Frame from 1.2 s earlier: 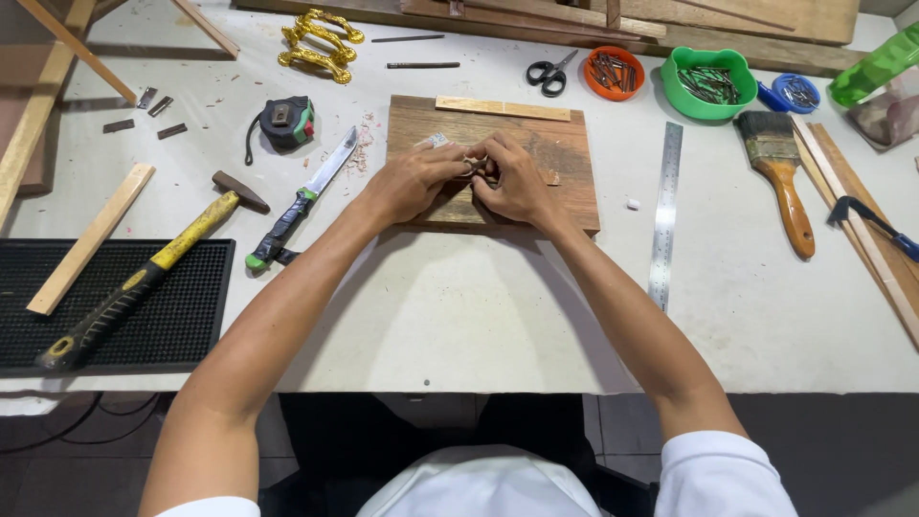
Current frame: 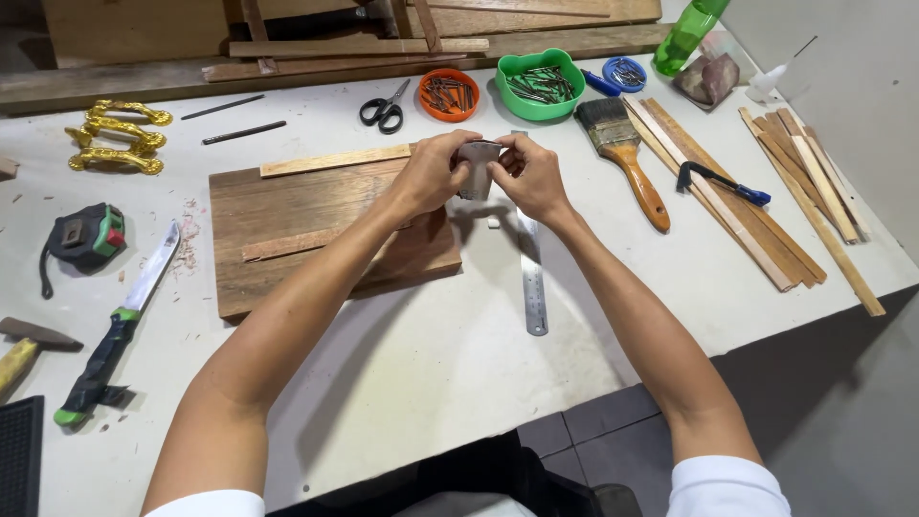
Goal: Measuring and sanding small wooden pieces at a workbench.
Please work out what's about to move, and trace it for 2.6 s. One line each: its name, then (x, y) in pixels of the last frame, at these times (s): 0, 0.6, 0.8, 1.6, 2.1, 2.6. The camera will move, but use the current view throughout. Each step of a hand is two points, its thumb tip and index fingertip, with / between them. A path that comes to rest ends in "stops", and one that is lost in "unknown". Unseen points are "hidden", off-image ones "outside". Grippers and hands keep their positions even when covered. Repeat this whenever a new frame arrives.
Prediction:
thin reddish-brown wooden strip: (324, 238) (324, 238) (324, 238) (324, 238) (302, 226) (299, 222)
left hand: (466, 164)/(479, 135) (472, 165)/(472, 153) (466, 163)/(464, 164) (351, 195)/(344, 183) (301, 225)/(292, 220) (299, 217)/(300, 212)
right hand: (491, 165)/(495, 147) (485, 180)/(490, 149) (488, 180)/(489, 166) (380, 197)/(377, 176) (352, 214)/(348, 204) (360, 199)/(359, 190)

